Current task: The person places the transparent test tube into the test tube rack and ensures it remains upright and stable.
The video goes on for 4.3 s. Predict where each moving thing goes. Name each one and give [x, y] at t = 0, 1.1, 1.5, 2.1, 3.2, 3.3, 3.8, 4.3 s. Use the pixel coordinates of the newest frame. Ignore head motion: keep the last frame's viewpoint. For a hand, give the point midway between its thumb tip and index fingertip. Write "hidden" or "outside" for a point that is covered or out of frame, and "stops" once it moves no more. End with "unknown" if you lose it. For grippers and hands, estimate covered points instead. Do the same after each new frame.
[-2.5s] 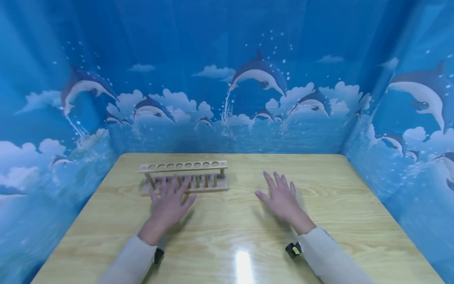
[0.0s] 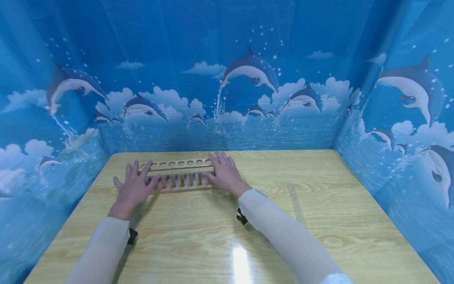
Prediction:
wooden test tube rack: [176, 174] [176, 174] [176, 174] [177, 176] [194, 185] [197, 186] [205, 192] [213, 197]
right hand: [205, 163] [207, 165] [207, 165] [209, 167] [225, 175] [228, 177] [237, 182] [246, 187]

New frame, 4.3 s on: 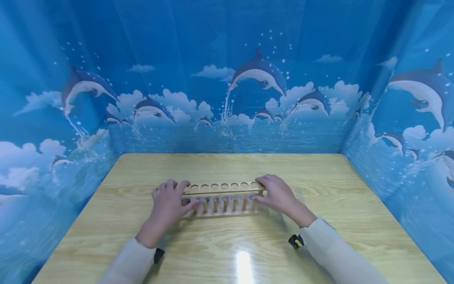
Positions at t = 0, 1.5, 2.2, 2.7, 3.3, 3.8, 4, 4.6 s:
wooden test tube rack: [221, 199] [240, 213] stops
left hand: [193, 192] [213, 205] [213, 203] [213, 201] [213, 201] [218, 198] stops
right hand: [253, 190] [278, 207] [277, 205] [276, 205] [275, 195] [289, 182] [295, 184] [300, 193]

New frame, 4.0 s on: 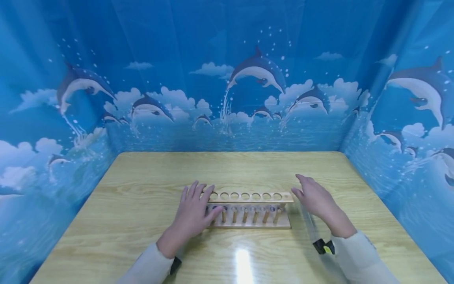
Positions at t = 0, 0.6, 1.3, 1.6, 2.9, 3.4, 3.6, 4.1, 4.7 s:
transparent test tube: [305, 215] [305, 215] [305, 215] [305, 215] [303, 213] [301, 212] [301, 212] [297, 207] [293, 199]
right hand: [294, 183] [299, 191] [301, 195] [301, 196] [300, 201] [301, 199] [301, 198] [298, 191] [295, 181]

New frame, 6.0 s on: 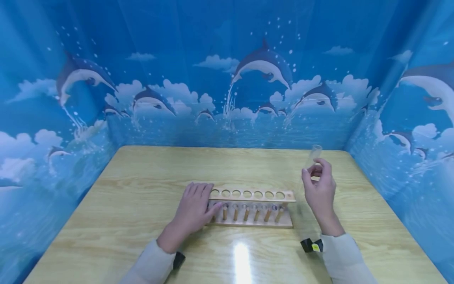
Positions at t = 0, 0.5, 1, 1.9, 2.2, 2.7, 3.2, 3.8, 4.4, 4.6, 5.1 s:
transparent test tube: [306, 170] [310, 169] [311, 170] [306, 172] [305, 171] [303, 171] [300, 171] [295, 174] [297, 173] [296, 174] [293, 178]
right hand: [310, 164] [315, 165] [319, 167] [312, 168] [311, 168] [307, 169] [303, 169] [299, 171] [301, 170] [298, 171] [297, 175]

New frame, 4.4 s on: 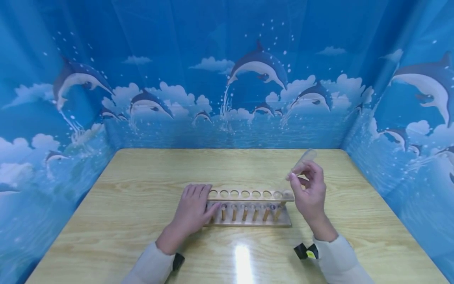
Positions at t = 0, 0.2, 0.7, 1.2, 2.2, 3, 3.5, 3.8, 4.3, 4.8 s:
transparent test tube: [293, 172] [292, 173] [290, 177] [288, 178] [285, 181] [282, 184] [282, 185] stops
right hand: [297, 169] [295, 170] [293, 174] [291, 175] [287, 176] [285, 177] [284, 178] stops

